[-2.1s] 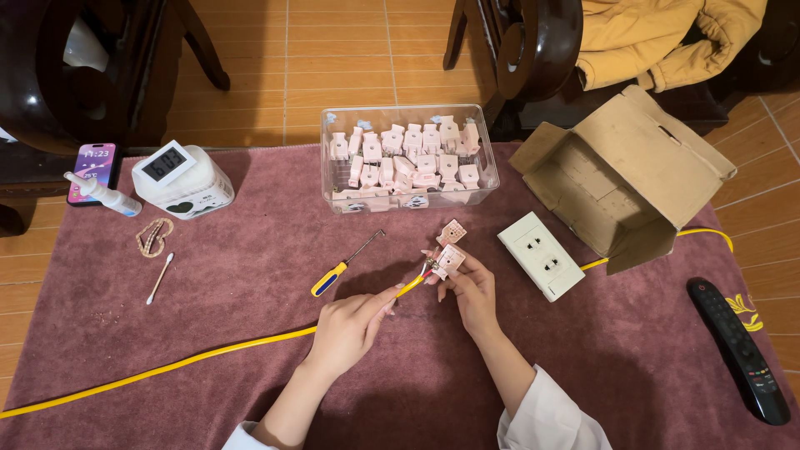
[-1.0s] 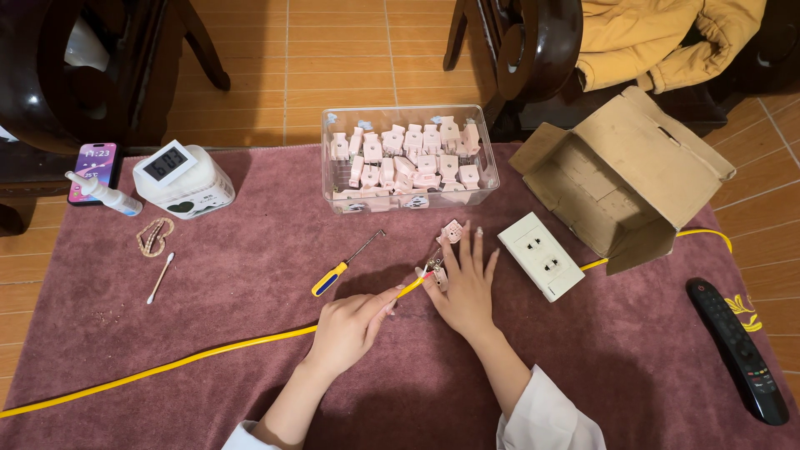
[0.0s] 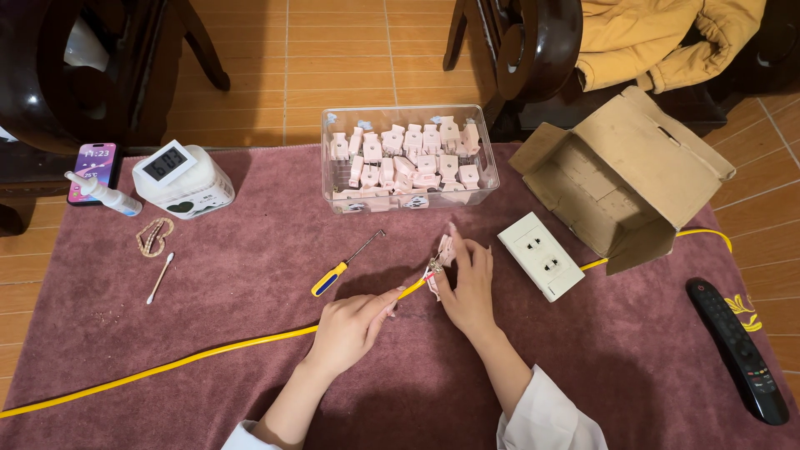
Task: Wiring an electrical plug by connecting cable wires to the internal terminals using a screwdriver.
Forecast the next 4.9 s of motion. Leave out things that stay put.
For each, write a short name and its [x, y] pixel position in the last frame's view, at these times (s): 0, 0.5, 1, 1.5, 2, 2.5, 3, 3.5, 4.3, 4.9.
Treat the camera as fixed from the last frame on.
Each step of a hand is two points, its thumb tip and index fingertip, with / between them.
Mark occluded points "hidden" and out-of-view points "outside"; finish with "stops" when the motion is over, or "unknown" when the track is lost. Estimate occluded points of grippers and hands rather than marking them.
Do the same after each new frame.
yellow cable with metal prongs: [225, 347] [225, 347] [225, 349] [227, 356] [229, 358] [231, 362] [225, 383] [222, 397] [225, 379] [227, 367]
pink plug casing half: [434, 285] [435, 296] [435, 296] [435, 296] [435, 296] [435, 296] [435, 296] [435, 296] [395, 303] [364, 279]
pink plug casing half: [446, 249] [446, 262] [447, 265] [445, 265] [437, 268] [433, 277] [407, 303] [399, 317] [417, 297] [419, 287]
left hand: [387, 309]/[397, 288] [386, 309]/[398, 290] [385, 308]/[396, 289] [390, 319]/[405, 296] [385, 320]/[404, 294] [393, 312]/[404, 298] [391, 306]/[394, 281] [390, 307]/[397, 300] [395, 327]/[401, 293] [369, 284]/[372, 268]
right hand: [437, 272]/[451, 231] [442, 272]/[452, 244] [441, 275]/[448, 244] [438, 281]/[438, 247] [436, 286]/[429, 253] [439, 278]/[426, 258] [409, 302]/[398, 293] [397, 323]/[387, 320] [413, 301]/[408, 289] [421, 281]/[407, 280]

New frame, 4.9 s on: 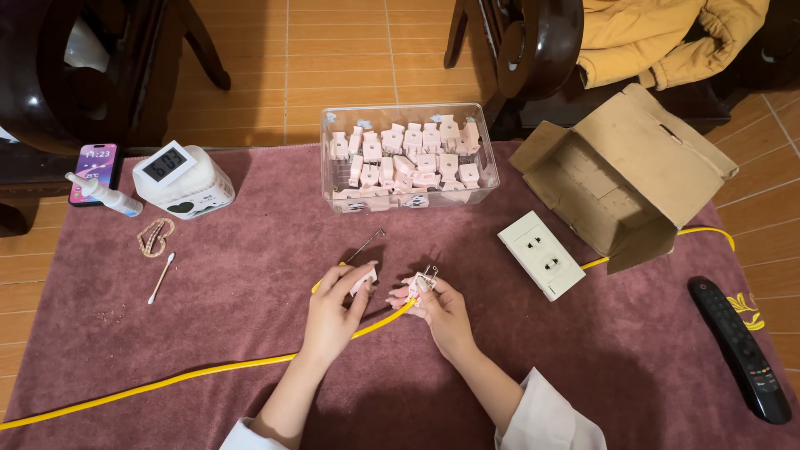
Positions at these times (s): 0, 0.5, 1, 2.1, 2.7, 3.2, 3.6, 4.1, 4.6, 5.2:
yellow cable with metal prongs: [228, 368] [227, 370] [227, 370] [225, 383] [223, 383] [222, 384] [222, 387] stops
pink plug casing half: [364, 280] [396, 296] [386, 286] [406, 297] stops
pink plug casing half: [419, 288] [419, 287] [416, 289] [411, 304] [411, 303] [411, 302] [411, 302] [410, 298] [409, 299] [409, 308]
left hand: [369, 285]/[372, 269] [390, 302]/[396, 284] [390, 303]/[393, 281] [397, 325]/[406, 305] [396, 323]/[408, 294] [395, 319]/[406, 298] [395, 321]/[406, 296] [391, 320]/[404, 296] [394, 322]/[401, 291] [383, 303]/[399, 289]
right hand: [422, 281]/[407, 280] [419, 282]/[406, 279] [418, 282]/[406, 278] [405, 305]/[396, 298] [406, 313]/[394, 292] [405, 306]/[393, 296] [414, 307]/[392, 294] [398, 309]/[389, 295] [406, 310]/[392, 296] [399, 303]/[391, 301]

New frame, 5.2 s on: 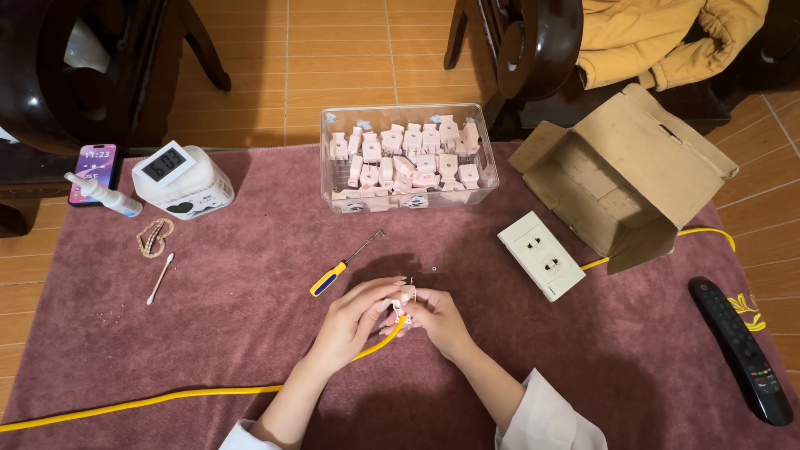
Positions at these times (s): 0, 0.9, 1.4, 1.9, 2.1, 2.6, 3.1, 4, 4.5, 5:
yellow cable with metal prongs: [222, 391] [223, 392] [222, 390] [222, 389] [222, 389] [232, 368] [232, 364] [232, 364] [232, 363] [234, 358]
pink plug casing half: [402, 296] [405, 300] [407, 300] [404, 301] [404, 304] [437, 274] [438, 272] [437, 268] [437, 268] [443, 270]
pink plug casing half: [409, 307] [409, 305] [411, 302] [408, 304] [407, 307] [440, 277] [441, 274] [440, 271] [440, 270] [446, 273]
yellow and blue screwdriver: [341, 266] [341, 266] [341, 266] [341, 266] [341, 266] [358, 264] [370, 280] [385, 287] [385, 286] [374, 281]
left hand: [383, 303]/[399, 289] [396, 326]/[404, 305] [402, 330]/[406, 293] [402, 326]/[401, 289] [354, 284]/[348, 254] [347, 282]/[350, 258] [365, 288]/[367, 278] [374, 300]/[376, 284] [377, 298]/[380, 285] [368, 291]/[371, 279]
right hand: [399, 303]/[391, 300] [403, 312]/[394, 304] [398, 316]/[391, 299] [396, 312]/[389, 302] [390, 313]/[389, 301] [432, 276]/[432, 275] [433, 279]/[434, 277] [434, 277]/[432, 272] [435, 277]/[433, 271] [447, 271]/[439, 271]

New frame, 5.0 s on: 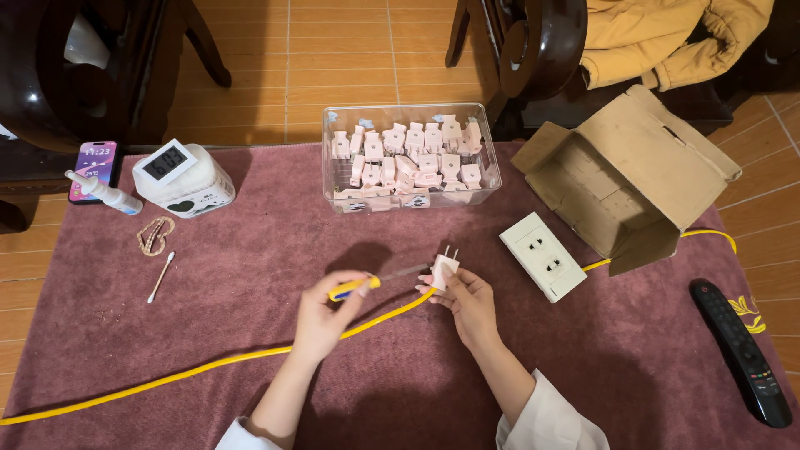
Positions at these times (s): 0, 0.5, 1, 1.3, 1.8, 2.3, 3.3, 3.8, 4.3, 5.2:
pink plug casing half: [444, 270] [461, 270] [460, 266] [457, 265] [443, 267] [448, 267] [440, 267] [436, 267] stops
pink plug casing half: [446, 273] [464, 271] [462, 269] [458, 267] [445, 270] [450, 268] [444, 268] [441, 268] stops
yellow and blue screwdriver: [375, 281] [380, 281] [386, 281] [390, 282] [384, 282] [371, 275] [389, 300] [386, 293] stops
left hand: [368, 291]/[372, 279] [375, 289]/[377, 279] [381, 294]/[384, 279] [382, 296]/[385, 281] [374, 293]/[378, 280] [361, 286]/[366, 272] [384, 310]/[383, 296] [372, 306]/[381, 282] [383, 304]/[379, 276] [382, 306]/[388, 280]
right hand: [447, 271]/[440, 271] [461, 268]/[456, 272] [451, 271]/[455, 266] [451, 272]/[454, 264] [441, 273]/[433, 265] [443, 273]/[440, 262] [436, 283]/[440, 273] [428, 285]/[436, 274] stops

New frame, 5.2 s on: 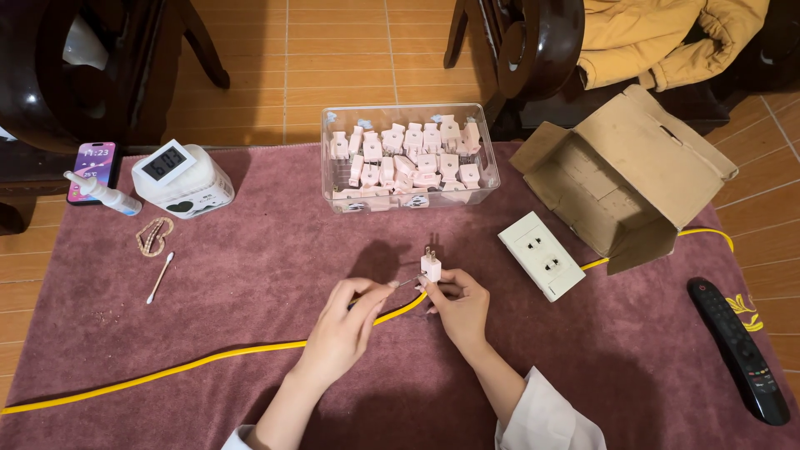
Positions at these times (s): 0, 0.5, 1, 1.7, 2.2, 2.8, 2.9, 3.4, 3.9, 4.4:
yellow and blue screwdriver: [384, 291] [380, 293] [377, 290] [378, 291] [379, 290] [382, 294] [380, 293] [378, 291] [376, 288] [354, 274]
left hand: [381, 306]/[387, 280] [382, 301]/[375, 270] [374, 296]/[371, 274] [364, 301]/[386, 276] [367, 305]/[389, 275] [368, 322]/[398, 299] [379, 314]/[392, 285] [372, 314]/[390, 290] [362, 300]/[387, 283] [358, 295]/[368, 279]
right hand: [424, 285]/[432, 276] [424, 284]/[431, 277] [423, 286]/[431, 276] [423, 286]/[429, 273] [422, 288]/[431, 276] [423, 286]/[428, 276] [423, 286]/[429, 275] [423, 286]/[430, 274] [424, 284]/[431, 271] [434, 280]/[442, 249]

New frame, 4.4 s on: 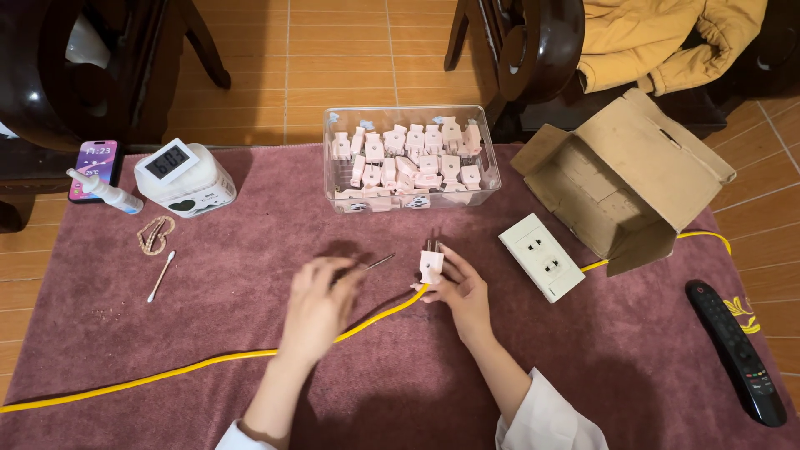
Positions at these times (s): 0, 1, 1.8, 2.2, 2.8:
yellow cable with metal prongs: [231, 356] [209, 344] [193, 328] [196, 343] [188, 320]
pink plug casing half: [430, 265] [413, 309] [402, 296] stops
pink plug casing half: [432, 267] [415, 313] [402, 300] stops
left hand: [359, 294]/[369, 278] [409, 328]/[410, 295] [380, 298]/[391, 275] [390, 308]/[388, 277] [380, 290]/[387, 284]
right hand: [435, 279]/[442, 248] [418, 301]/[426, 316] [404, 318]/[421, 295] [406, 314]/[412, 281] [487, 254]/[525, 235]

